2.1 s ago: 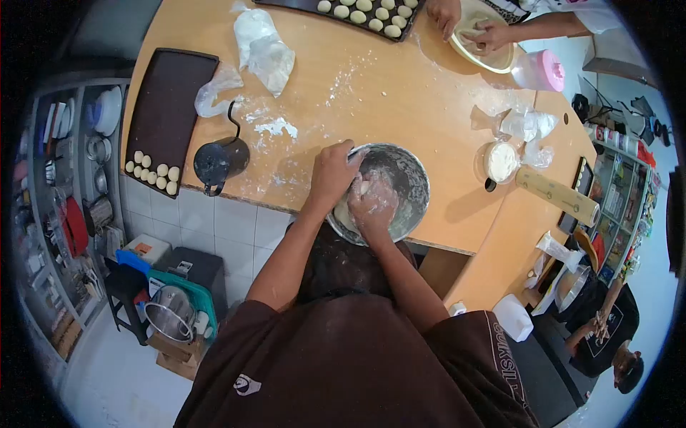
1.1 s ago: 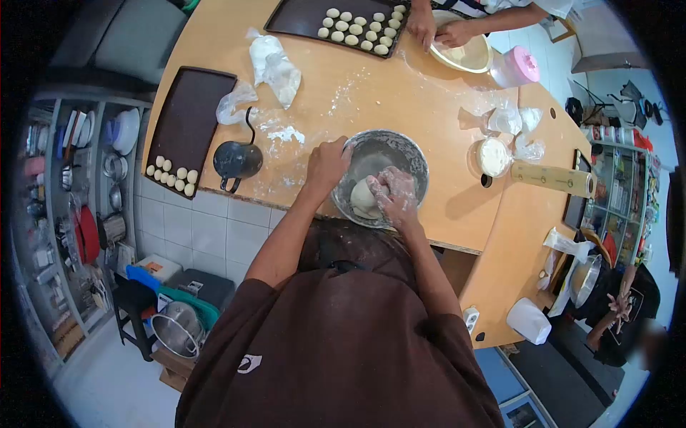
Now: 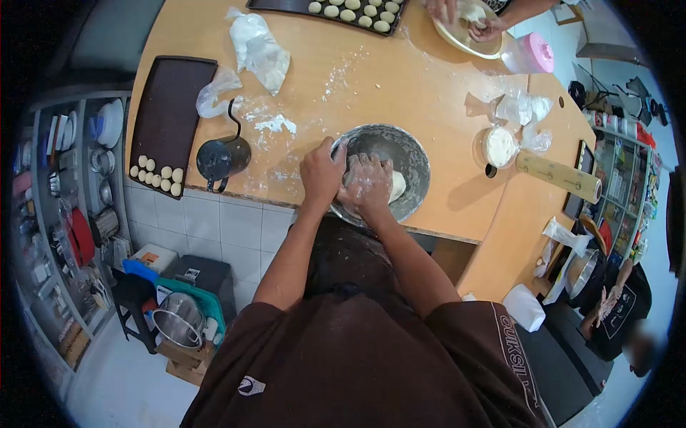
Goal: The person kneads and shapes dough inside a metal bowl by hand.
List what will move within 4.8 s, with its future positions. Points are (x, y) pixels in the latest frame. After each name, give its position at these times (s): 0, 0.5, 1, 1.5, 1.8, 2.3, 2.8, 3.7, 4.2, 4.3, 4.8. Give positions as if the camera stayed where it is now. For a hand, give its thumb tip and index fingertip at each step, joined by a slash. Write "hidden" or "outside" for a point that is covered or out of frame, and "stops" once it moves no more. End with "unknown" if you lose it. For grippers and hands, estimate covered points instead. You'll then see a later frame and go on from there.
metal mixing bowl: (379, 175) (379, 174) (375, 177) (376, 176) (377, 176) (378, 173) (377, 175) (368, 175) stops
large lump of dough: (377, 186) (373, 180) (372, 199) (387, 195) (388, 187) (383, 179) (377, 178) (356, 176) (356, 176) (357, 177) (355, 196)
left hand: (343, 147)/(332, 152) (345, 140)/(342, 138) (339, 145)/(335, 147) (336, 149)/(330, 147) (337, 149)/(332, 145) (339, 147)/(333, 151) (338, 148)/(335, 150) (323, 162)/(323, 152) (338, 141)/(338, 134) (342, 140)/(344, 131) (317, 156)/(315, 147)
right hand: (340, 182)/(355, 163) (344, 156)/(353, 152) (359, 180)/(371, 179) (362, 207)/(378, 185) (356, 184)/(375, 171) (344, 178)/(359, 162) (341, 156)/(352, 154) (373, 181)/(376, 159) (350, 172)/(360, 145) (353, 170)/(366, 147) (358, 203)/(363, 171)

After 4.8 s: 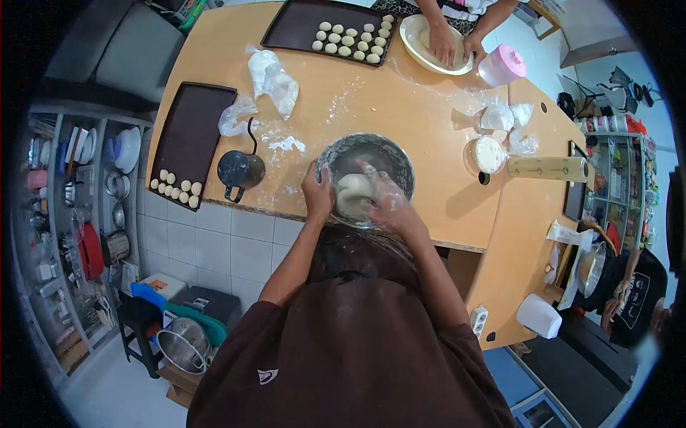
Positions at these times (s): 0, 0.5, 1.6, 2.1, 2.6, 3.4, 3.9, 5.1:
metal mixing bowl: (366, 181) (368, 182) (366, 173) (358, 176) (338, 186) (346, 177) (360, 188) (369, 190)
large lump of dough: (357, 196) (359, 196) (360, 202) (358, 192) (340, 191) (338, 196) (350, 204) (362, 207)
left hand: (323, 166)/(322, 161) (327, 174)/(328, 171) (354, 167)/(366, 148) (330, 148)/(332, 143) (309, 157)/(307, 158) (309, 163)/(303, 162) (323, 169)/(318, 168) (339, 169)/(329, 173)
right hand: (360, 202)/(364, 173) (339, 184)/(354, 175) (324, 205)/(329, 190) (320, 188)/(329, 181) (335, 170)/(337, 168) (325, 180)/(327, 171) (332, 197)/(341, 177) (350, 187)/(358, 189)

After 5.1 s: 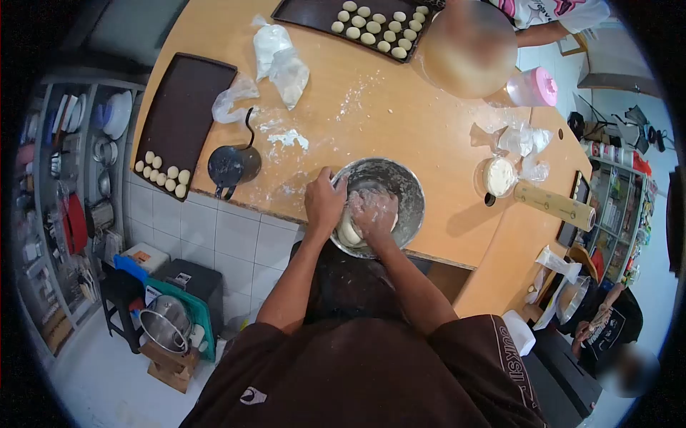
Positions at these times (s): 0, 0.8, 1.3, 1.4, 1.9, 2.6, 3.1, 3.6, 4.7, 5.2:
metal mixing bowl: (375, 208) (376, 204) (358, 193) stops
large lump of dough: (363, 220) (364, 214) (364, 205) (369, 203) (361, 213) (371, 204) (362, 223) (357, 207) (355, 228) (368, 220)
left hand: (345, 177)/(333, 179) (341, 175)/(333, 170) (335, 174)/(315, 149) (360, 213)/(344, 168) (365, 169)/(369, 177) (347, 169)/(361, 174) (367, 182)/(386, 188) (352, 176)/(360, 175) (347, 193)/(371, 177) (391, 221)/(381, 177)
right hand: (354, 198)/(362, 200) (353, 188)/(358, 181) (412, 177)/(390, 178) (419, 184)/(392, 174) (427, 205)/(417, 190) (406, 172)/(403, 170) (420, 193)/(378, 176) (431, 212)/(428, 189) (407, 210)/(376, 191) (390, 209)/(390, 196)

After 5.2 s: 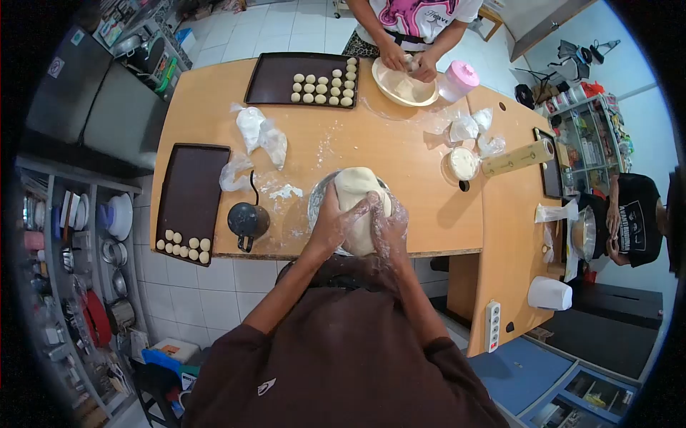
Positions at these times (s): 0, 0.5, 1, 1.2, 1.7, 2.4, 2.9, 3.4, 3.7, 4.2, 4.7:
large lump of dough: (359, 210) (349, 205) (359, 224) (364, 223) (370, 213) (368, 222) (369, 222) (370, 211) (353, 214) (356, 211) (356, 208)
left hand: (373, 197)/(357, 176) (356, 188)/(352, 178) (362, 199)/(355, 188) (341, 191)/(354, 192) (374, 200)/(374, 199) (367, 225)/(369, 219) (361, 234)/(364, 225) (351, 226)/(357, 217) (311, 196)/(355, 196) (318, 219)/(349, 200) (348, 222)/(345, 190)
right hand: (371, 196)/(370, 192) (361, 196)/(370, 175) (372, 184)/(366, 202) (376, 186)/(373, 203) (384, 168)/(391, 184) (389, 164)/(394, 179) (393, 158)/(400, 172) (402, 142)/(416, 154) (332, 229)/(365, 209) (387, 239)/(432, 186) (360, 201)/(380, 176)

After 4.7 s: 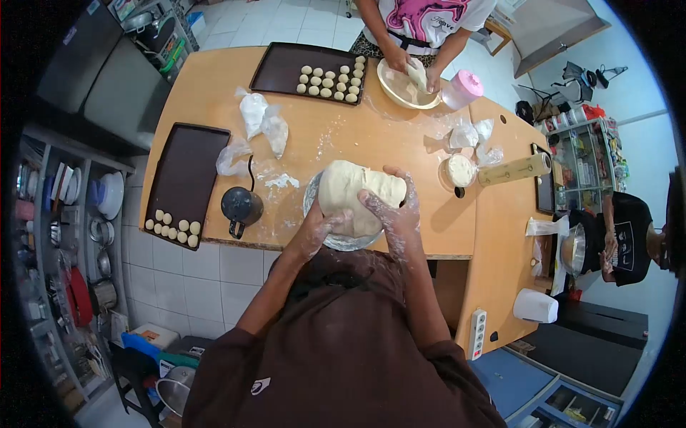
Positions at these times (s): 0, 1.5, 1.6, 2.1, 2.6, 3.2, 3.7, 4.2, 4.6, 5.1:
large lump of dough: (357, 199) (345, 209) (346, 209) (343, 208) (347, 198) (346, 207) (344, 204) (375, 231) (384, 220) (369, 211)
left hand: (348, 212)/(346, 181) (389, 185)/(356, 168) (389, 185)/(350, 167) (371, 171)/(346, 172) (360, 149)/(338, 152) (355, 148)/(334, 157) (348, 143)/(333, 158) (346, 258)/(373, 202) (366, 246)/(379, 213) (355, 246)/(367, 231)
right hand: (362, 191)/(384, 170) (336, 229)/(334, 209) (336, 227)/(334, 210) (335, 213)/(330, 216) (346, 210)/(345, 218) (351, 229)/(349, 231) (358, 228)/(357, 229) (390, 228)/(382, 224) (411, 192)/(393, 217) (433, 203)/(385, 147)

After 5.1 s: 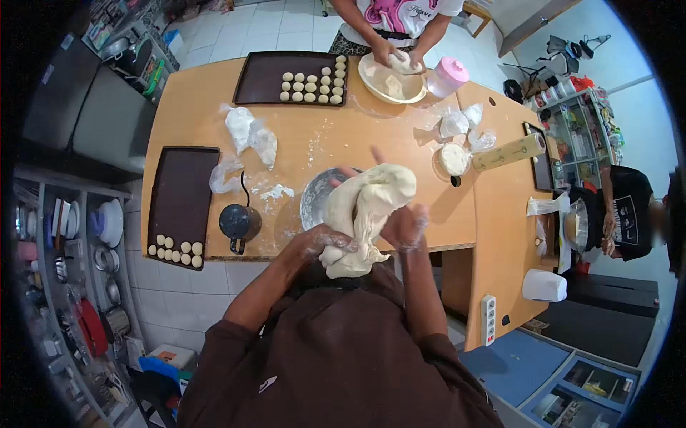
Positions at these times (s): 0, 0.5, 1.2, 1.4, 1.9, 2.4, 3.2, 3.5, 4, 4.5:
large lump of dough: (363, 217) (370, 219) (372, 201) (370, 195) (364, 219) (351, 221) (346, 217) (348, 218) (348, 217) (346, 212)
left hand: (354, 253)/(364, 235) (342, 266)/(383, 241) (375, 227)/(382, 204) (339, 212)/(372, 199) (363, 236)/(367, 222) (308, 181)/(360, 188) (331, 177)/(345, 196) (336, 186)/(328, 203) (343, 199)/(339, 199) (341, 201)/(337, 198)
right hand: (425, 204)/(372, 151) (376, 192)/(366, 162) (372, 154)/(382, 139) (410, 146)/(385, 135) (412, 145)/(400, 186) (359, 183)/(364, 167) (344, 201)/(351, 194) (354, 186)/(356, 199) (356, 194)/(357, 198) (357, 191)/(357, 198)

